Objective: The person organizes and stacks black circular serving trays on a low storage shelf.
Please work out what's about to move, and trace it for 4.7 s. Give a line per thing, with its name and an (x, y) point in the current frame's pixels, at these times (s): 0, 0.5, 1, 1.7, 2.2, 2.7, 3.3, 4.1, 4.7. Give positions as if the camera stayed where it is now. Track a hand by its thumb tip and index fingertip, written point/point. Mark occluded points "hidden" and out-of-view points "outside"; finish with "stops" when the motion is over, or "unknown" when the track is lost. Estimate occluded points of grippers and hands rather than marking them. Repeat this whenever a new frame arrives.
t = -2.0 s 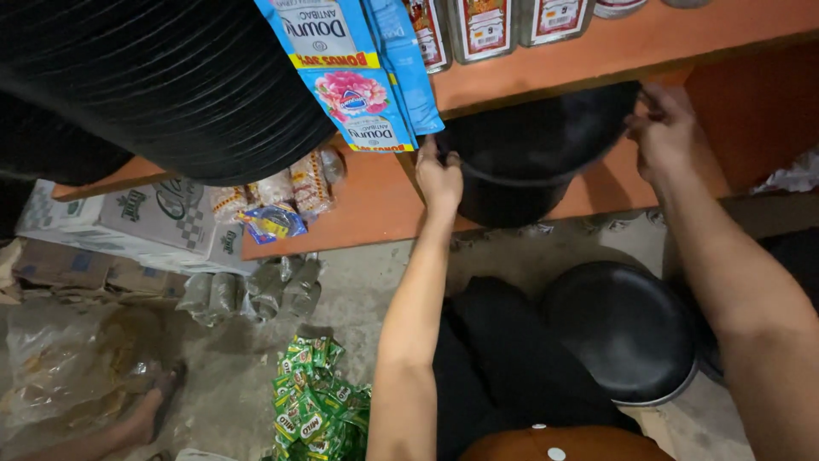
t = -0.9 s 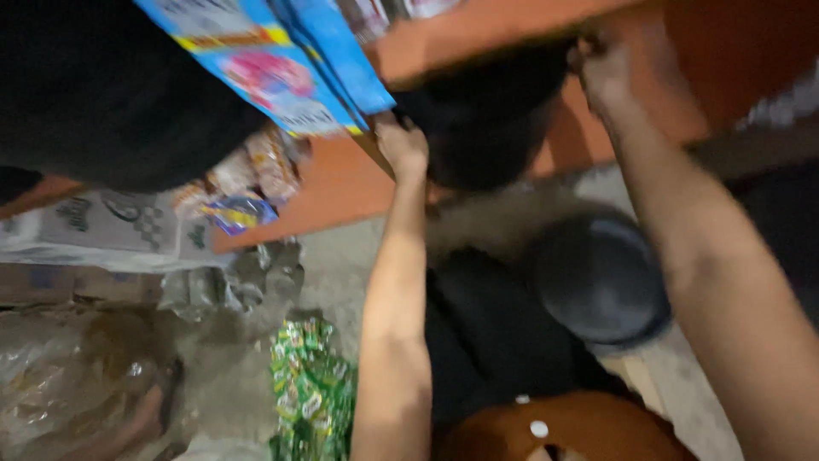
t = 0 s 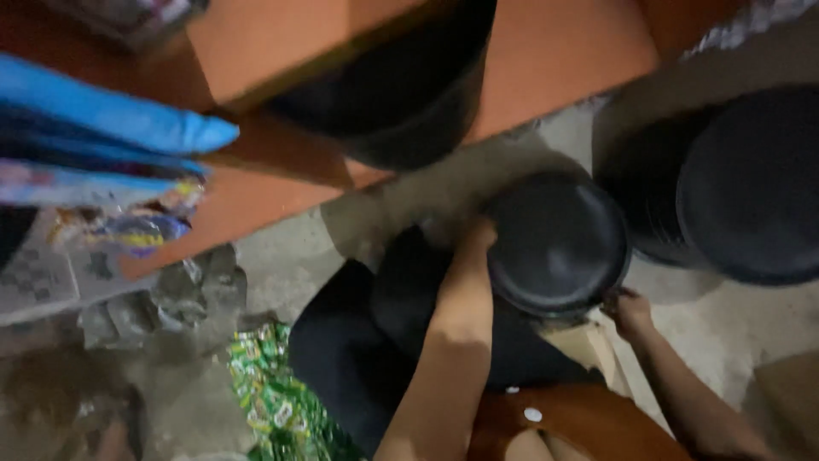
black round tray: (557, 243) (557, 238) (558, 226) (430, 111) (367, 83) (354, 81) (366, 105) stops
black round tray: hidden hidden hidden (534, 292) (534, 292) (534, 292) (534, 292) (558, 252) (559, 250)
left hand: (498, 229)/(495, 225) (504, 234)/(498, 228) (504, 189)/(502, 173) (334, 146)/(309, 118) (293, 130)/(270, 112) (288, 125)/(261, 102) (426, 190)/(402, 151) (505, 250)/(500, 242) (500, 208)/(501, 202)
right hand: (609, 290)/(609, 285) (615, 287)/(607, 282) (613, 287)/(612, 278) (575, 91)/(589, 51) (487, 26)/outside (475, 24)/outside (538, 125)/(533, 109) (607, 301)/(599, 300) (605, 298)/(602, 302)

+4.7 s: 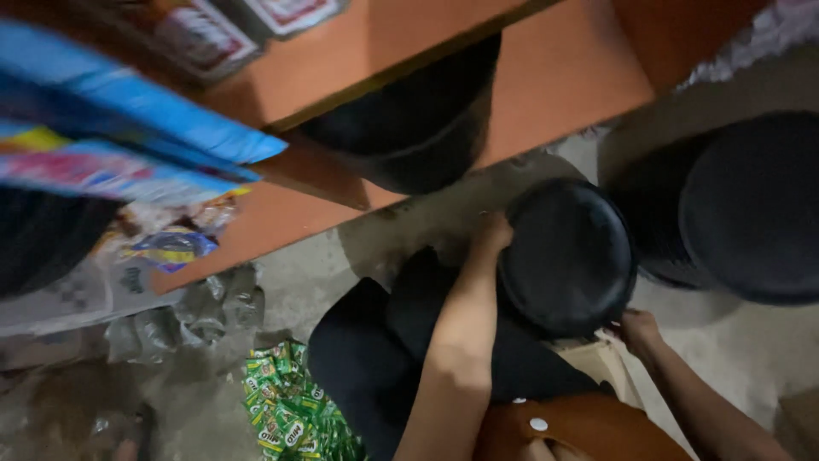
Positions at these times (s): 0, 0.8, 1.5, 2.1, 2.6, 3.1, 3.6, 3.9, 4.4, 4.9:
black round tray: (567, 257) (438, 143) (388, 108) (386, 131) (386, 131) (386, 131) (386, 131) (386, 131) (386, 131) hidden
black round tray: hidden (558, 279) (558, 279) (558, 279) (558, 279) (565, 276) (564, 277) (565, 274) (568, 206) (466, 134)
left hand: (510, 217)/(510, 212) (352, 164)/(322, 139) (317, 133)/(311, 129) (352, 158)/(303, 140) (526, 219)/(510, 184) (496, 262)/(489, 257) (516, 267)/(509, 258) (505, 255)/(505, 257) (518, 200)/(514, 153) (363, 177)/(325, 143)
right hand: (612, 308)/(609, 312) (570, 126)/(578, 87) (502, 57)/(498, 26) (527, 75)/(527, 57) (626, 304)/(622, 303) (623, 320)/(622, 317) (615, 317)/(612, 316) (622, 317)/(622, 311) (618, 268)/(616, 276) (595, 128)/(611, 79)

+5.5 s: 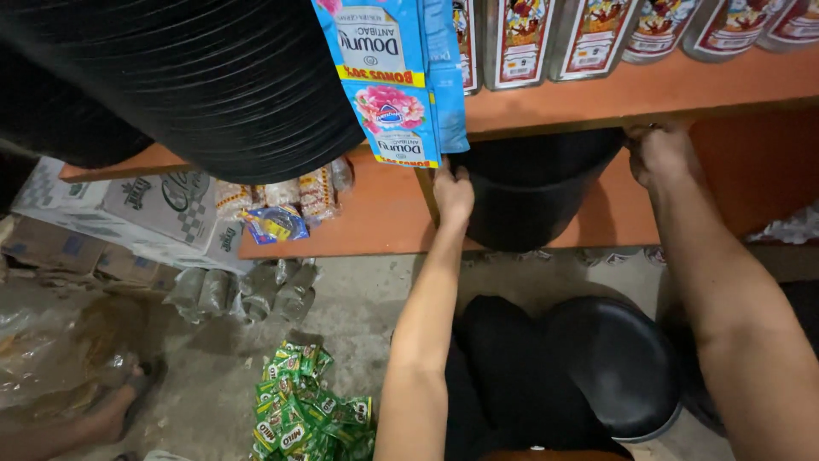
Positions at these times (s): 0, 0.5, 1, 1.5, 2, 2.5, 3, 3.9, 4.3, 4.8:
black round tray: (537, 151) (540, 145) (557, 147) (557, 147) (557, 147) (557, 147) (557, 147) hidden hidden hidden
black round tray: (609, 366) (609, 366) (609, 366) (624, 341) (616, 343) (618, 341) (661, 285) (565, 155) (552, 150) (541, 138)
left hand: (460, 167)/(444, 152) (466, 161)/(448, 148) (586, 261)/(587, 227) (568, 302)/(564, 296) (571, 333)/(556, 317) (563, 307)/(557, 312) (626, 252)/(636, 224) (477, 163)/(458, 154) (465, 157)/(456, 148) (456, 146)/(451, 140)
right hand: (637, 129)/(635, 111) (647, 137)/(650, 117) (684, 309)/(683, 292) (659, 415)/(652, 420) (649, 415)/(641, 414) (652, 416)/(646, 415) (658, 362)/(661, 369) (666, 142)/(674, 104) (646, 133)/(648, 109) (631, 122)/(637, 95)

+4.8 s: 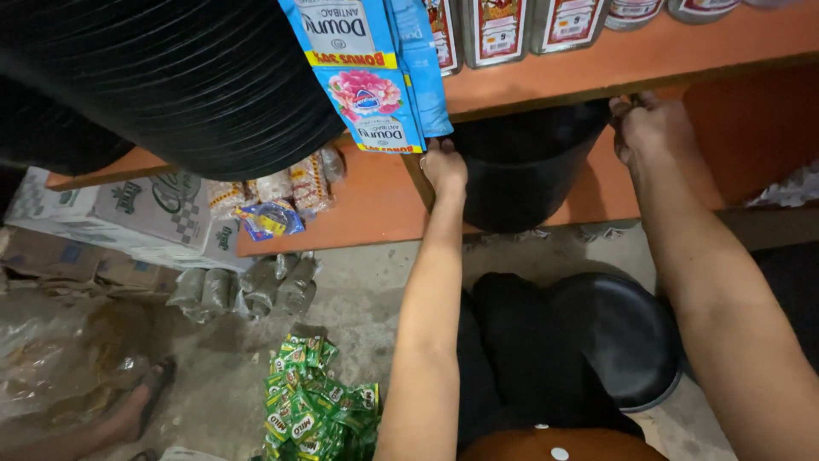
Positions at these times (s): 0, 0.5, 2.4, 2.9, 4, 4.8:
black round tray: (612, 339) (612, 339) (645, 315) (675, 205) (547, 132) (560, 152)
left hand: (445, 140)/(439, 135) (504, 208)/(491, 191) (601, 265)/(601, 248) (563, 199)/(551, 155) (455, 150)/(451, 142) (586, 266)/(578, 247)
right hand: (616, 105)/(621, 78) (643, 189)/(641, 198) (716, 396)/(715, 393) (768, 259)/(789, 228) (648, 80)/(655, 74) (710, 294)/(708, 275)

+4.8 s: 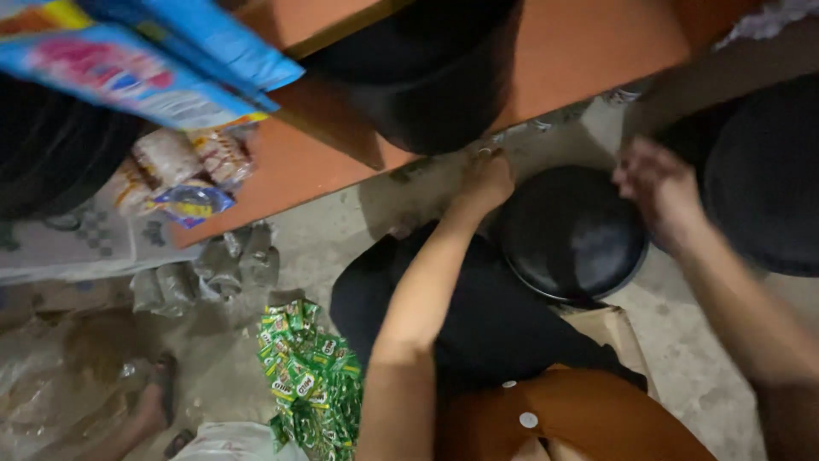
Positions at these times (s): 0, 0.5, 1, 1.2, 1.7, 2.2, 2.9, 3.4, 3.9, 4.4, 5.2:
black round tray: (571, 232) (585, 225) (575, 219) (579, 215) (598, 210) (596, 103) (432, 30) (430, 25) (448, 14) stops
black round tray: hidden hidden hidden hidden hidden (559, 272) (559, 272) (559, 272) (559, 272) (590, 232) (589, 232)
left hand: (512, 166)/(502, 146) (552, 182)/(545, 183) (543, 206)/(531, 202) (541, 202)/(533, 197) (570, 167)/(565, 154) (497, 109)/(484, 70) (352, 69)/(341, 63) (348, 66)/(339, 59) (405, 122)/(377, 97) (554, 159)/(536, 154) (538, 202)/(535, 202)
right hand: (635, 164)/(632, 145) (627, 276)/(624, 277) (621, 270)/(615, 267) (625, 264)/(617, 262) (623, 275)/(620, 270) (685, 158)/(686, 143) outside outside outside (646, 256)/(643, 258) (628, 275)/(626, 282)

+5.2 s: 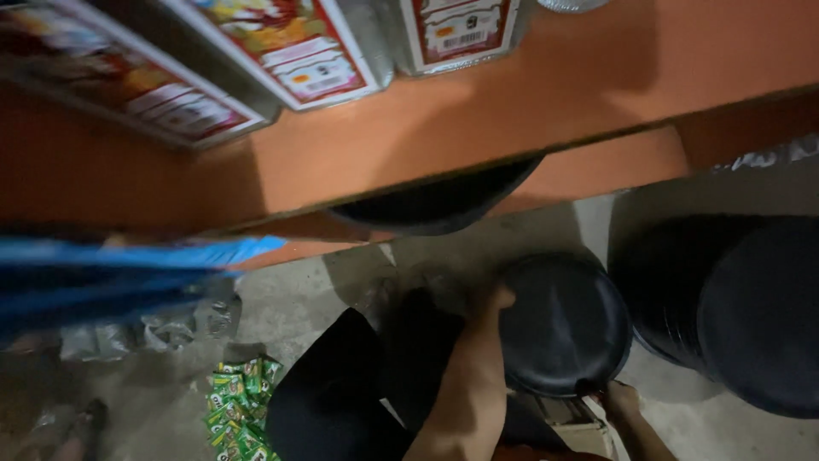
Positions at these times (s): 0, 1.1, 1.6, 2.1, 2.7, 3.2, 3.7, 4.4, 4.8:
black round tray: (561, 324) (547, 267) (468, 189) (436, 141) (428, 216) stops
black round tray: hidden (558, 339) (558, 339) (558, 339) (558, 339) (558, 339) (559, 339) (558, 333) (582, 317)
left hand: (512, 290)/(509, 287) (424, 255)/(405, 223) (359, 197)/(337, 172) (331, 148)/(316, 133) (336, 200)/(314, 196) (515, 261)/(497, 241) (533, 309)/(524, 298) (532, 303)/(532, 291) (563, 290)/(565, 270)
right hand: (595, 376)/(594, 382) (706, 278)/(724, 236) (622, 127)/(633, 87) (563, 84)/(568, 56) (543, 120)/(542, 96) (623, 373)/(622, 367) (594, 401)/(588, 395) (596, 390)/(591, 398) (594, 385)/(584, 383)

